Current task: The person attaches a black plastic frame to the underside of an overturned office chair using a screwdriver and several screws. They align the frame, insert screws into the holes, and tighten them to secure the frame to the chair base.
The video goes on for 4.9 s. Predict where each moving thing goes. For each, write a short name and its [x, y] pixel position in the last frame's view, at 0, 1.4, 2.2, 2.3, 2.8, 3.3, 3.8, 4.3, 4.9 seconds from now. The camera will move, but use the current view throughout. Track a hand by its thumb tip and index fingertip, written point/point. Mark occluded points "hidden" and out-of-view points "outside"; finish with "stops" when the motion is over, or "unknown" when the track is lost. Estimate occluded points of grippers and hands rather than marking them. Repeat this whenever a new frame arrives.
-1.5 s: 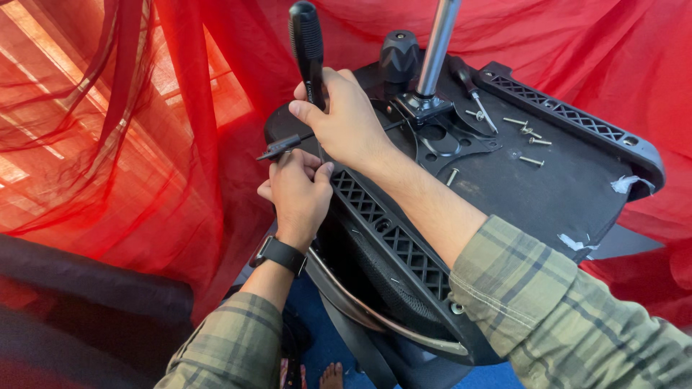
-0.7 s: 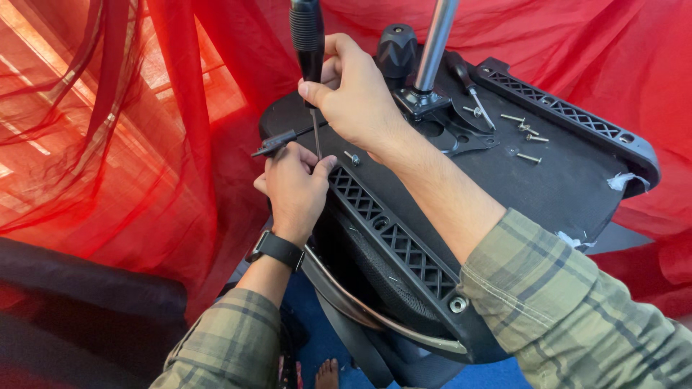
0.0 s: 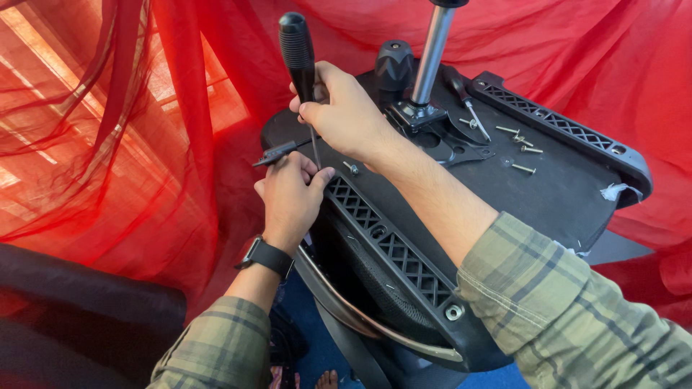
large black-handled screwdriver: [302, 73] [298, 74] [295, 70] [295, 72] [374, 67] [377, 98] [372, 143] [385, 144] [454, 126]
silver screw: hidden hidden hidden hidden [325, 158] [338, 159] [353, 166] [368, 174] [422, 155]
left hand: [331, 175]/[314, 175] [327, 177]/[317, 178] [325, 164]/[311, 172] [327, 165]/[313, 178] [335, 156]/[318, 157] [342, 156]/[342, 147] [367, 185]/[355, 176] [376, 183]/[370, 168] [354, 155]/[358, 145]
right hand: [296, 105]/[290, 83] [283, 106]/[291, 104] [290, 99]/[292, 91] [289, 100]/[290, 94] [368, 55]/[371, 52] [352, 124]/[365, 133] [368, 177]/[366, 177] [382, 181]/[386, 182] [435, 155]/[439, 164]

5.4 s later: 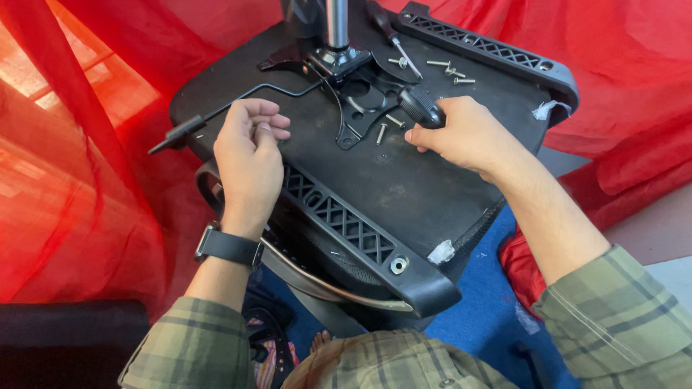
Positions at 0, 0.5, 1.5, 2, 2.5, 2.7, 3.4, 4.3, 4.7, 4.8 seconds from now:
large black-handled screwdriver: [424, 110] [403, 134] [401, 136] [400, 145] [448, 110] [474, 92] [484, 83] [524, 41] [525, 47] [523, 51]
overturned black office chair seat: [378, 135] [378, 135] [378, 135] [378, 135] [373, 141] [384, 133] [400, 132] stops
silver screw: [472, 109] [472, 109] [472, 109] [472, 109] [472, 109] [472, 109] [479, 111] [587, 45] [596, 56] [612, 59]
left hand: [264, 122]/[274, 110] [296, 164]/[293, 153] [343, 175]/[262, 160] [317, 165]/[248, 148] [275, 188]/[231, 165] [340, 144]/[306, 119] [437, 127]/[437, 117] [504, 82]/[500, 78] [510, 89]/[507, 88] [509, 99]/[503, 97]
right hand: [412, 136]/[423, 142] [401, 155]/[416, 132] [401, 155]/[417, 130] [401, 172]/[412, 142] [451, 135]/[462, 123] [481, 122]/[495, 99] [491, 110]/[501, 91] [529, 66]/[523, 76] [534, 73]/[525, 79] [533, 77]/[525, 83]

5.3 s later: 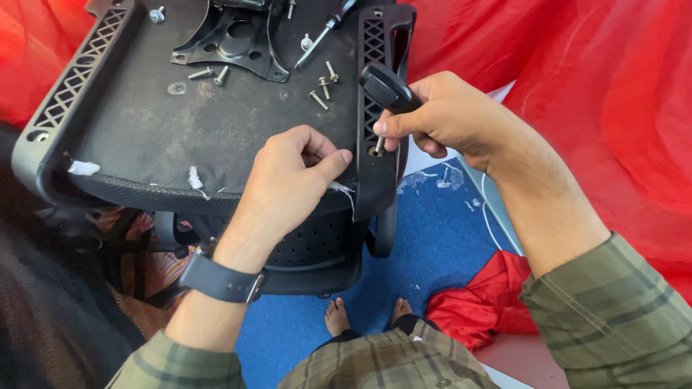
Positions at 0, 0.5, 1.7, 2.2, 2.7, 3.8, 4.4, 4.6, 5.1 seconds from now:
large black-handled screwdriver: [391, 92] [391, 105] [394, 100] [389, 100] [390, 99] [382, 115] [382, 137] [379, 139] [375, 145]
silver screw: [379, 144] [395, 157] [390, 147] [386, 147] [386, 146] [388, 165] [384, 170] hidden hidden
left hand: [345, 154]/[330, 162] [331, 195]/[333, 231] [335, 193]/[338, 202] [330, 178]/[339, 189] [348, 177]/[358, 180] [364, 174]/[365, 185] [367, 178]/[368, 186] stops
right hand: [381, 129]/[384, 131] [388, 139]/[385, 142] [383, 130]/[380, 134] [381, 131]/[377, 134] [382, 130]/[381, 136] [385, 152]/[381, 152] [391, 171]/[384, 154] [387, 171]/[389, 146] [383, 176]/[393, 149]

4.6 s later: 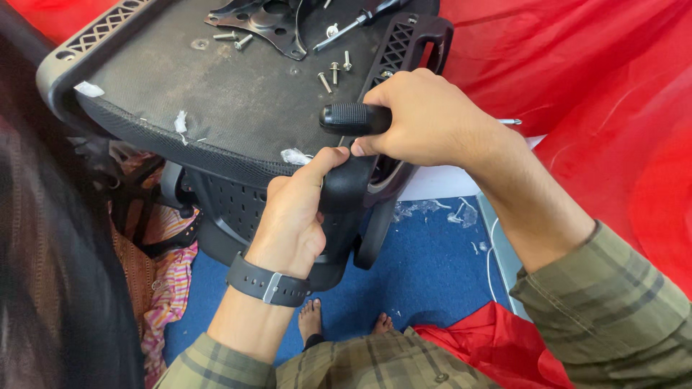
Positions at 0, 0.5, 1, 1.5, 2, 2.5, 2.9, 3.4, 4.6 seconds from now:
large black-handled screwdriver: [362, 119] [355, 122] [357, 121] [356, 122] [357, 122] outside outside outside outside
left hand: [341, 152]/[342, 166] [339, 154]/[342, 166] [340, 157]/[341, 168] [338, 158]/[342, 168] [338, 159]/[340, 166] [333, 161]/[339, 166] [334, 163]/[339, 167] [335, 164]/[341, 168] [324, 157]/[327, 168]
right hand: [363, 151]/[371, 129] [356, 153]/[375, 132] [359, 154]/[366, 138] [355, 161]/[373, 137] [355, 159]/[380, 141] outside [364, 29]/outside [344, 33]/outside [324, 63]/[329, 38]

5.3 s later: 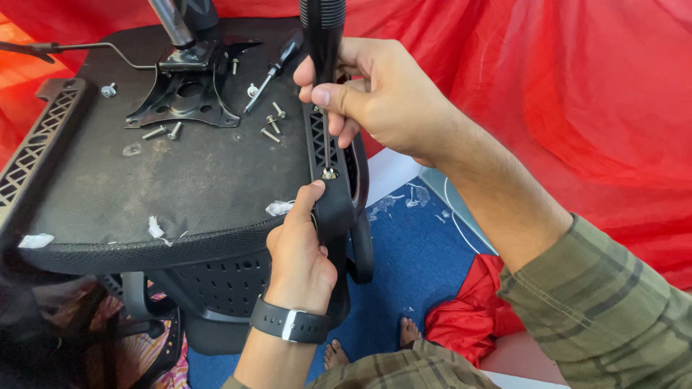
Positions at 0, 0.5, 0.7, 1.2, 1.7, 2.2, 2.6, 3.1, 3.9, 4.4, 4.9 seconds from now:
large black-handled screwdriver: [323, 52] [324, 40] [321, 52] [337, 43] [354, 55] [360, 43] [378, 41] [351, 38] [373, 73] [368, 66] [358, 52]
left hand: [319, 185]/[324, 194] [320, 186]/[321, 200] [326, 188]/[323, 201] [331, 191]/[327, 203] [326, 192]/[321, 207] [330, 193]/[325, 202] [332, 192]/[331, 195] [337, 191]/[336, 196] stops
right hand: [310, 94]/[297, 78] [317, 89]/[304, 66] [325, 105]/[316, 93] [329, 100]/[319, 74] [336, 118]/[372, 96] [354, 98]/[342, 88] [338, 100]/[356, 62] [303, 99]/outside [362, 11]/outside [332, 1]/outside [314, 24]/outside

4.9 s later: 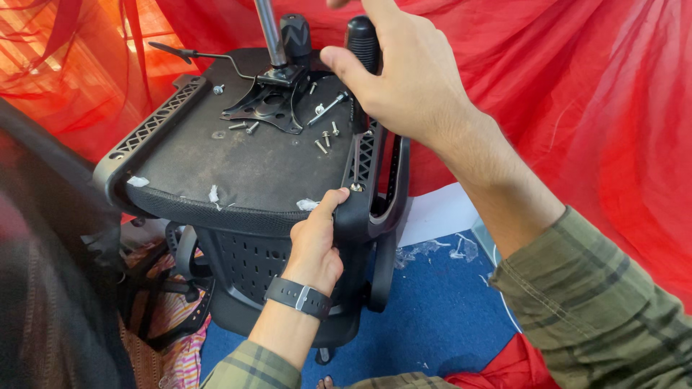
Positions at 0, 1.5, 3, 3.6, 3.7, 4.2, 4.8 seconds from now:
right hand: [331, 51]/[343, 10] [331, 69]/[366, 32] [351, 51]/[359, 25] [330, 71]/[362, 44] [344, 55]/[361, 43] [358, 53]/[364, 37] [365, 54]/[379, 51]

